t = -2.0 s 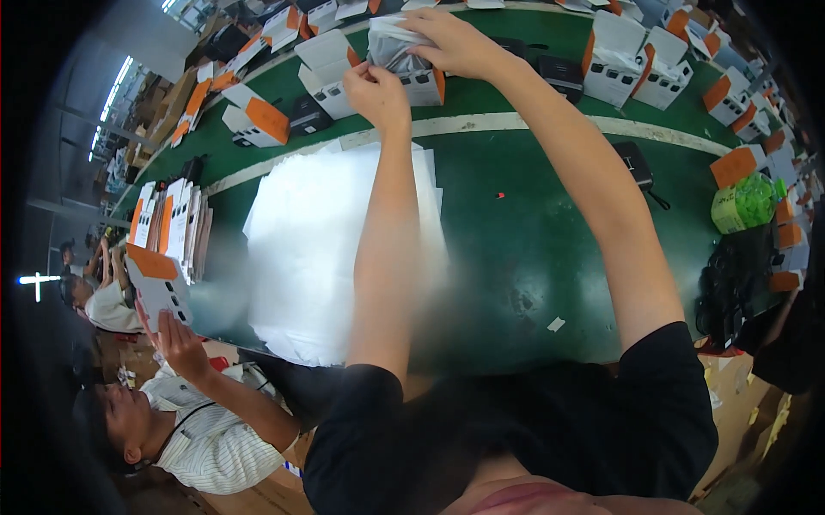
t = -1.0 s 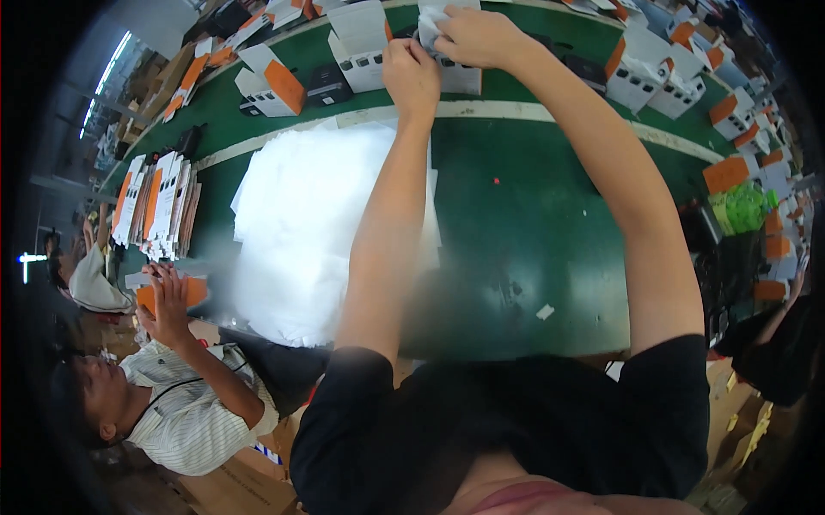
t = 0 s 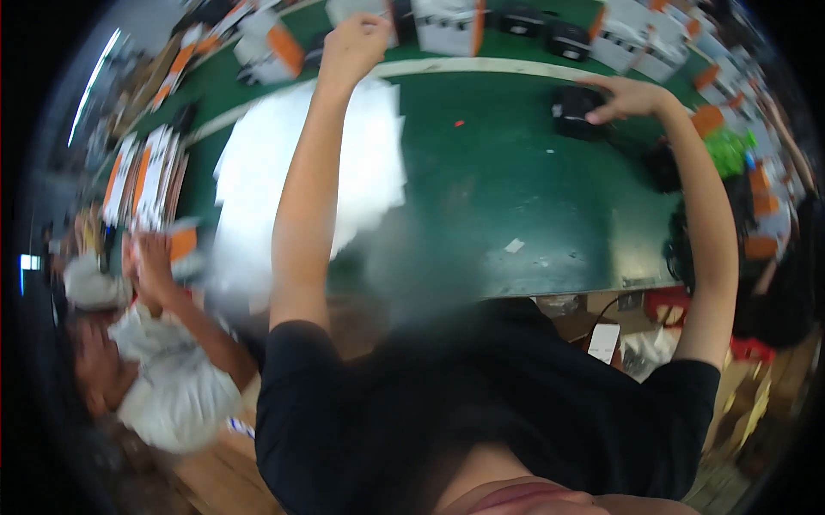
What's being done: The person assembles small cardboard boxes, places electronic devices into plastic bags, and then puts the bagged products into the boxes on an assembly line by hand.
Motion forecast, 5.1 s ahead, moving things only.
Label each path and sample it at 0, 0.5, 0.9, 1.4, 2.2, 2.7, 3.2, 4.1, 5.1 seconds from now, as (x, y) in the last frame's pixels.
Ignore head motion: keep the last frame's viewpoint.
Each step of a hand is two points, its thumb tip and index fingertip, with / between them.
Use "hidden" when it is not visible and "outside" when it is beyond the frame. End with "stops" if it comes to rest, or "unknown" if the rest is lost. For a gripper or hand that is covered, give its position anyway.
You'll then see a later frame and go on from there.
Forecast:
black speaker: (577, 112) (510, 75) (445, 44) (412, 62) (426, 67) (423, 49) outside (459, 1) hidden
white plastic bag: hidden (353, 97) (354, 78) (364, 69) (380, 67) (427, 86) outside (444, 10) (493, 10)
black speaker: (567, 41) (567, 41) (567, 41) (567, 41) (567, 41) (567, 41) (567, 41) (567, 41) (657, 68)
left hand: (383, 27)/(374, 32) (369, 109)/(358, 112) (369, 95)/(361, 99) (373, 88)/(371, 85) (403, 88)/(398, 87) (403, 45)/(404, 48) outside (419, 0)/(414, 3) (541, 23)/(542, 4)
right hand: (591, 124)/(575, 88) (517, 75)/(514, 40) (470, 29)/(458, 41) (433, 44)/(405, 58) (414, 64)/(420, 66) (467, 39)/(445, 27) outside (458, 13)/outside (638, 60)/(654, 50)

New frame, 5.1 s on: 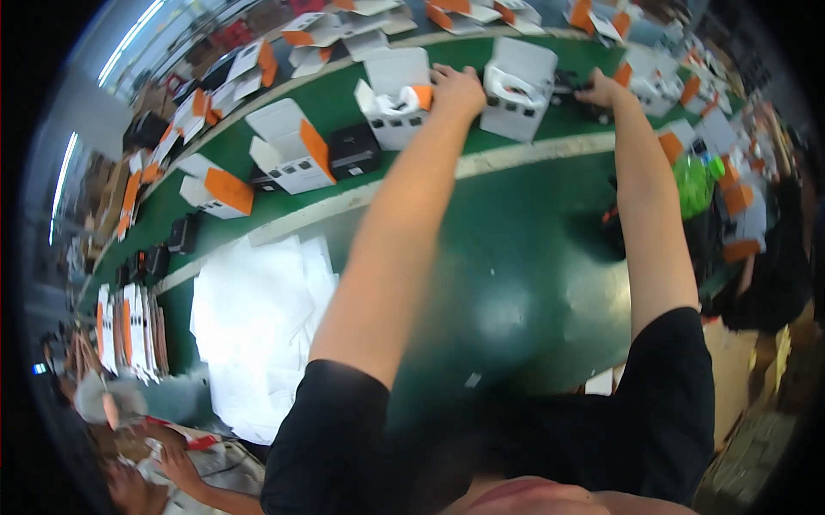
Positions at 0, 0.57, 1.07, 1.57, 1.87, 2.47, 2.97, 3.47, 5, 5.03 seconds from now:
black speaker: (596, 103) (599, 158) (594, 161) stops
black speaker: hidden (488, 108) (505, 128) (536, 229) stops
black speaker: (563, 85) hidden hidden (630, 141) (559, 241) (582, 218) (532, 210) (571, 199) (557, 218) (558, 219)
black speaker: hidden (509, 76) (509, 76) (509, 76) (504, 103) (493, 167) (479, 230) (503, 230) stops
black speaker: (352, 149) (352, 149) (352, 149) (352, 149) (352, 149) (352, 149) (352, 149) (455, 116) (437, 230) (437, 230)
white and orange box: (291, 151) (291, 151) (291, 151) (291, 151) (291, 151) (291, 151) (291, 151) (291, 151) (442, 127) (452, 136)
left hand: (465, 96)/(463, 72) (476, 122)/(492, 84) (498, 160)/(534, 109) (505, 55)/(494, 53) (531, 84)/(499, 72) (566, 20)/outside (492, 247)/(441, 198) (449, 137)/(451, 91) (438, 88)/(413, 46) (437, 112)/(409, 59)
right hand: (574, 97)/(589, 78) (596, 171)/(590, 134) (565, 88)/(564, 68) (635, 156)/(634, 95) (608, 254)/(567, 185) (639, 229)/(565, 195) (552, 221)/(552, 179) (621, 197)/(565, 176) (598, 199)/(561, 186) (596, 197)/(559, 184)

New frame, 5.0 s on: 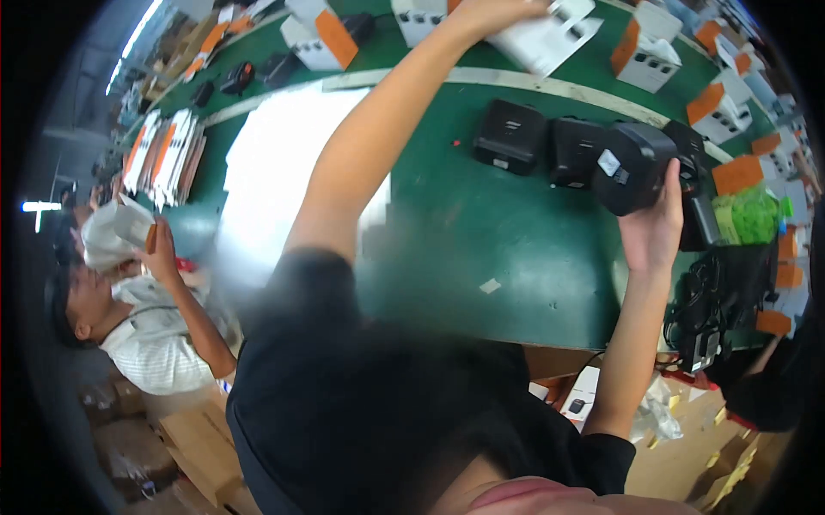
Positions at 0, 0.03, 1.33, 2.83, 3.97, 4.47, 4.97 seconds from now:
black speaker: (633, 167) (634, 169) (606, 163) (457, 72) (647, 35) hidden hidden
white and orange box: (548, 35) (555, 45) (587, 43) (587, 43) (638, 73) hidden hidden
white plastic bag: hidden hidden (339, 107) (403, 54) (644, 30) hidden hidden
black speaker: hidden hidden (463, 75) (463, 75) hidden (589, 46) outside
white plastic bag: hidden hidden hidden hidden hidden (338, 112) (355, 93)
left hand: (553, 4)/outside (546, 22)/outside (351, 116)/(339, 116) (418, 75)/(413, 89) (636, 30)/(626, 27) (347, 106)/(343, 105) (368, 115)/(358, 115)
right hand: (678, 166)/(646, 139) (677, 164)/(645, 137) (640, 154)/(619, 142) (465, 52)/(457, 45) (653, 44)/(653, 26) (618, 54)/(610, 33) (616, 5)/outside

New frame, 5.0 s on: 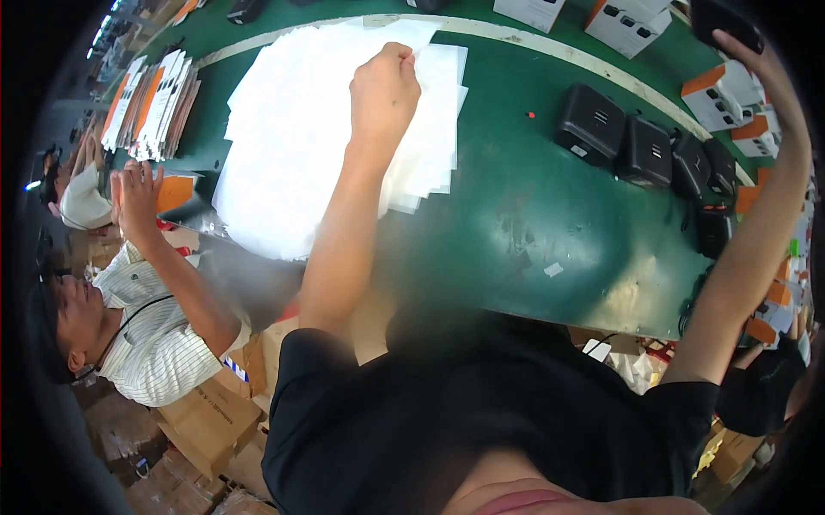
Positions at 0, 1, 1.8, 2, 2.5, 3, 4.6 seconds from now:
black speaker: (724, 26) (518, 65) (522, 54) (716, 114) (720, 41) (697, 53) hidden
white plastic bag: (406, 39) (452, 41) (472, 43) (635, 52) (705, 33) (687, 50) hidden
left hand: (419, 65)/(405, 63) (430, 37)/(439, 33) outside (653, 10)/(635, 2) (671, 37)/(658, 23) (683, 49)/(674, 41) (389, 78)/(375, 74)
right hand: (710, 41)/(719, 26) (547, 30)/(524, 28) (530, 5)/outside (579, 61)/(594, 12) (709, 45)/(726, 29) (695, 75)/(690, 49) unknown

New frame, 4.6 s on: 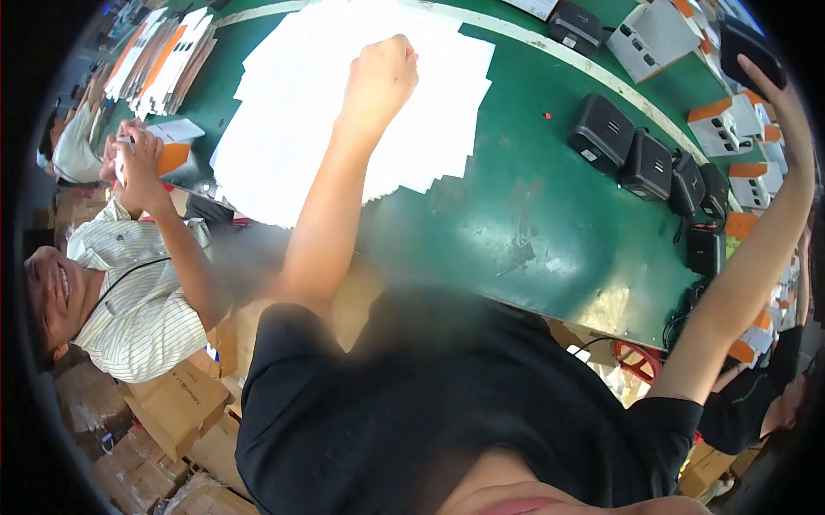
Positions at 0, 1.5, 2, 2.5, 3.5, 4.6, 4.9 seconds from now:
black speaker: (750, 54) (532, 62) (478, 49) (624, 98) hidden hidden hidden
white plastic bag: (419, 45) (512, 44) (489, 91) (582, 127) (712, 78) hidden hidden
black speaker: (575, 26) (575, 26) (575, 26) (575, 26) hidden (701, 92) (531, 56)
white plastic bag: hidden hidden hidden hidden hidden (436, 29) (473, 23)
left hand: (422, 57)/(407, 52) (518, 39)/(513, 52) (452, 28)/(461, 40) (669, 61)/(665, 64) (700, 71)/(693, 62) (440, 31)/(431, 28) (462, 24)/(457, 19)
right hand: (747, 74)/(754, 54) (546, 32)/(545, 43) (510, 56)/(502, 60) (608, 93)/(628, 60) (706, 87)/(702, 69) (698, 98)/(705, 70) (573, 47)/(549, 44)

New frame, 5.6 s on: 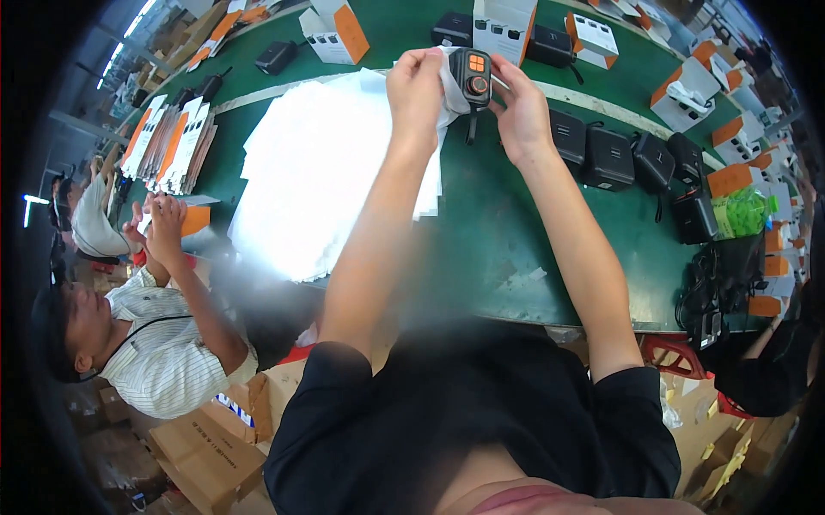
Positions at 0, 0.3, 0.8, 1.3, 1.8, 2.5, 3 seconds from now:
black speaker: (470, 79) (469, 60) (573, 10) (537, 0) (531, 9) (512, 23) hidden
white plastic bag: (449, 84) (473, 52) (561, 12) outside (528, 9) (508, 21) hidden
white and orange box: (504, 28) (504, 28) (504, 28) (532, 49) (528, 50) (516, 42) (535, 25)
left hand: (443, 51)/(450, 59) (446, 44)/(453, 53) outside (504, 18)/(500, 18) (495, 22)/(494, 22) (488, 23)/(485, 23) (510, 13)/(496, 8)
right hand: (506, 60)/(485, 56) (511, 55)/(501, 44) (552, 31)/(564, 11) (552, 17)/outside (546, 27)/(547, 3) (593, 32)/(579, 7) (677, 63)/(671, 42)

